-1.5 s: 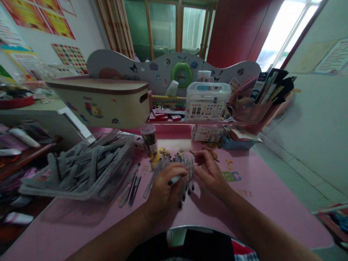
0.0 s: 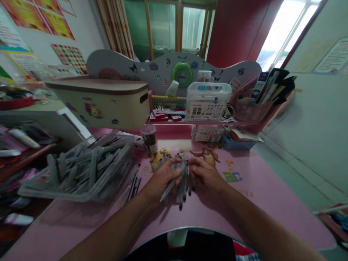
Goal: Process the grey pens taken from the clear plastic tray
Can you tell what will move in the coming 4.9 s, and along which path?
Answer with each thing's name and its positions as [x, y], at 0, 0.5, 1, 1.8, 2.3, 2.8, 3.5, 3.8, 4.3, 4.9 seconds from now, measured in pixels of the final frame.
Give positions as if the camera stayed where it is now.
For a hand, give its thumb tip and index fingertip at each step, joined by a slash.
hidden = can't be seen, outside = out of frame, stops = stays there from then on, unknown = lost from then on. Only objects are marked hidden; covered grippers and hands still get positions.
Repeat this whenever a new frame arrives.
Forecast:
grey translucent pen: [169, 188] [173, 168] [173, 167] [172, 166] [172, 166] [172, 165] [168, 164] [147, 158] [170, 180] [180, 189]
left hand: [183, 167]/[180, 163] [184, 178]/[186, 165] [180, 164]/[181, 163] [175, 163]/[179, 164] [176, 163]/[179, 164] [176, 162]/[179, 164] [168, 157]/[172, 161] [146, 152]/[150, 151] [170, 162]/[172, 170] [180, 171]/[185, 167]
right hand: [189, 167]/[188, 167] [193, 157]/[198, 170] unknown

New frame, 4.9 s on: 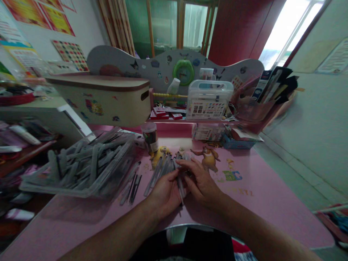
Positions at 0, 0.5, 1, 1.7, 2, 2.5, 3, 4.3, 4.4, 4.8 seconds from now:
grey translucent pen: [180, 187] [177, 172] [20, 132] [77, 170] stops
grey translucent pen: [193, 175] [193, 175] [193, 175] [193, 175] [193, 175] [196, 173] [200, 168] [177, 166] stops
grey translucent pen: [190, 178] [190, 178] [190, 178] [190, 178] [190, 178] [190, 178] [200, 180] hidden hidden hidden
left hand: [181, 169]/[185, 165] [179, 165]/[180, 172] [85, 142]/[72, 137] [95, 148]/[91, 141] unknown
right hand: [187, 177]/[177, 164] [197, 163]/[193, 155] [197, 165]/[192, 159] [197, 164]/[192, 160] [198, 163]/[194, 160] [197, 172]/[196, 169] [202, 171]/[198, 162] [185, 175]/[180, 180] [185, 177]/[180, 185] [183, 178]/[181, 186]

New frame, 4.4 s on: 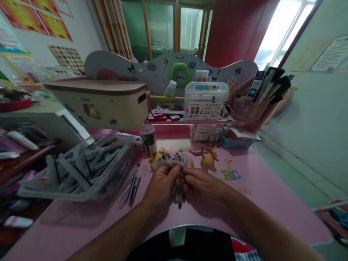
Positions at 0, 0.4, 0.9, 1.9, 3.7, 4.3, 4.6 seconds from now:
grey translucent pen: [175, 167] [175, 169] [174, 168] [175, 169] [171, 162] stops
left hand: [181, 166]/[180, 167] [179, 164]/[180, 170] [180, 162]/[180, 170] [177, 160]/[179, 170] [172, 159]/[175, 160] stops

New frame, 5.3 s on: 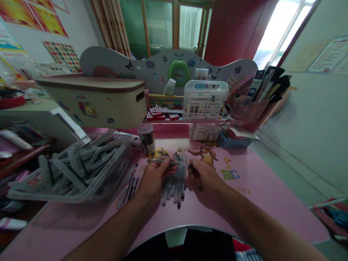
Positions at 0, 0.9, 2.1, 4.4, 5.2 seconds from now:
grey translucent pen: [169, 162] [141, 158] [176, 188] hidden hidden
grey translucent pen: [198, 180] [198, 180] hidden [195, 177] [194, 167]
left hand: [172, 158]/[172, 160] [138, 150]/[144, 150] [179, 171]/[185, 168] [105, 134]/[106, 137] [190, 184]/[196, 187]
right hand: [191, 159]/[191, 170] [193, 161]/[200, 165] [184, 176]/[175, 162] [194, 161]/[189, 159] [197, 168]/[199, 171]

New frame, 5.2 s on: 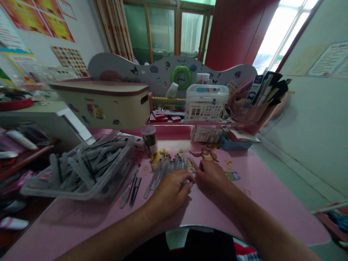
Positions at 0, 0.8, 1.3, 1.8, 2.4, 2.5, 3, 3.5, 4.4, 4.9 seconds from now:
grey translucent pen: [195, 168] [177, 166] [177, 168] [176, 170] [177, 169] [177, 169] [171, 164] [163, 192] [170, 165] [170, 165]
left hand: [192, 184]/[198, 187] [186, 171]/[185, 173] [181, 166]/[179, 168] [181, 169]/[180, 171] [178, 166]/[177, 167] [180, 168]/[178, 170] [174, 159]/[171, 161] [185, 176]/[182, 176] [177, 161]/[178, 163] [176, 161]/[177, 163]
right hand: [198, 169]/[200, 172] [185, 180]/[179, 160] [183, 175]/[179, 182] [183, 178]/[184, 184] [177, 178]/[172, 177] [178, 180]/[173, 176] [184, 181]/[183, 183] [185, 169]/[186, 177] [187, 163]/[192, 172] [188, 163]/[193, 173]

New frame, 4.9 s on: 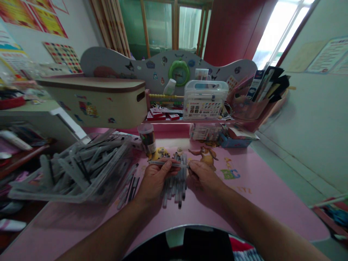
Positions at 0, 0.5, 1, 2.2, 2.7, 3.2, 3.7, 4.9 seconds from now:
grey translucent pen: [168, 164] [168, 164] [168, 163] [168, 164] [151, 156] [166, 190] [179, 194] hidden
left hand: [175, 160]/[176, 162] [175, 161]/[177, 164] [174, 160]/[175, 163] [170, 159]/[173, 164] [163, 153]/[160, 150] [173, 164]/[172, 168] [185, 176]/[188, 172] unknown
right hand: [187, 162]/[192, 172] [186, 165]/[190, 172] [186, 166]/[189, 169] [186, 168]/[190, 174] [190, 160]/[194, 165] [197, 169]/[197, 161] [190, 174]/[187, 172] [194, 163]/[192, 162]

